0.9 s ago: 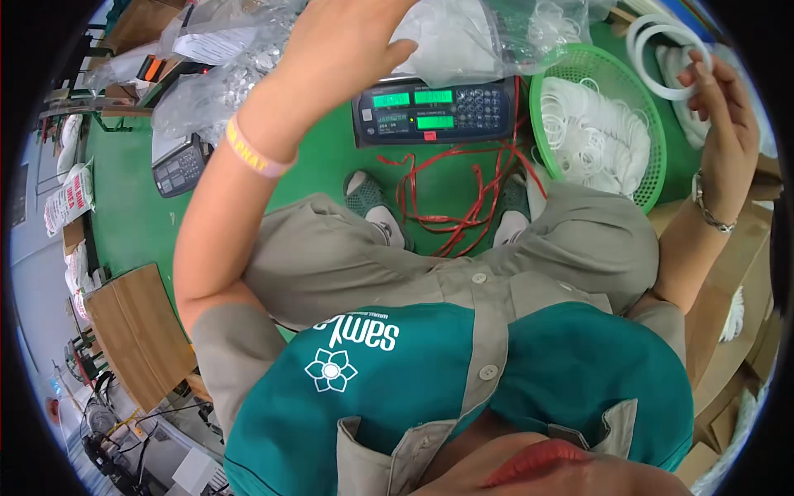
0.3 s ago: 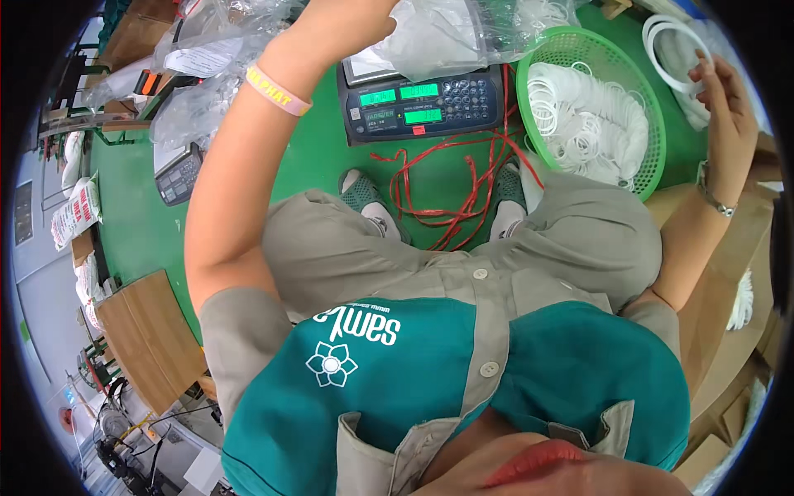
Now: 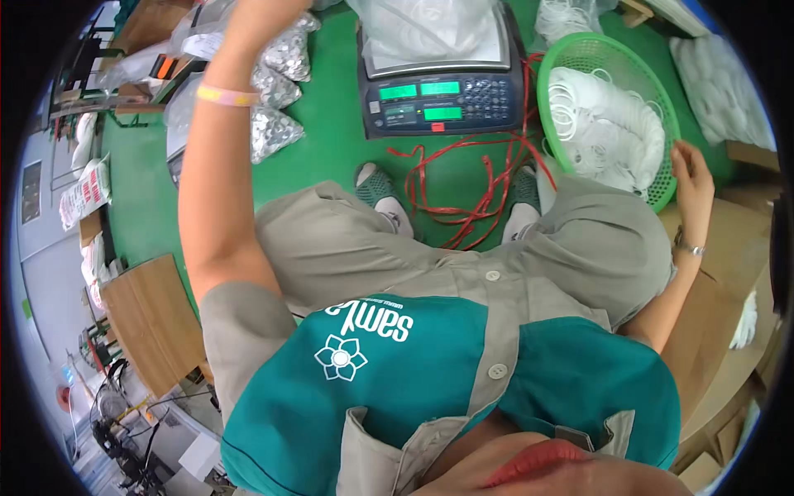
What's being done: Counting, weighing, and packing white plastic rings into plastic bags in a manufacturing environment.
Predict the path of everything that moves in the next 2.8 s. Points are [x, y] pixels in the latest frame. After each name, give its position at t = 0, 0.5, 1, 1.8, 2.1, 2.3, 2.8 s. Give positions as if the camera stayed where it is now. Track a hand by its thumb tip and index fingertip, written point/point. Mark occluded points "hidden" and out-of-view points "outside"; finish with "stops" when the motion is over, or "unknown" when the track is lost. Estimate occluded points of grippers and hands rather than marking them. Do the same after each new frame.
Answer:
clear bag filled with white rings: [428, 25] [298, 114] [235, 99] stops
empty clear plastic bag: hidden hidden [595, 307] [687, 113] [561, 98] [507, 144] [482, 144]
left hand: outside [164, 120]/[167, 121] [167, 128]/[153, 122] [663, 46]/[693, 29] [499, 24]/outside [361, 124]/[434, 59] [403, 104]/[426, 94]
right hand: [670, 152]/[672, 144] [585, 270]/[587, 269] [579, 263]/[580, 264] unknown

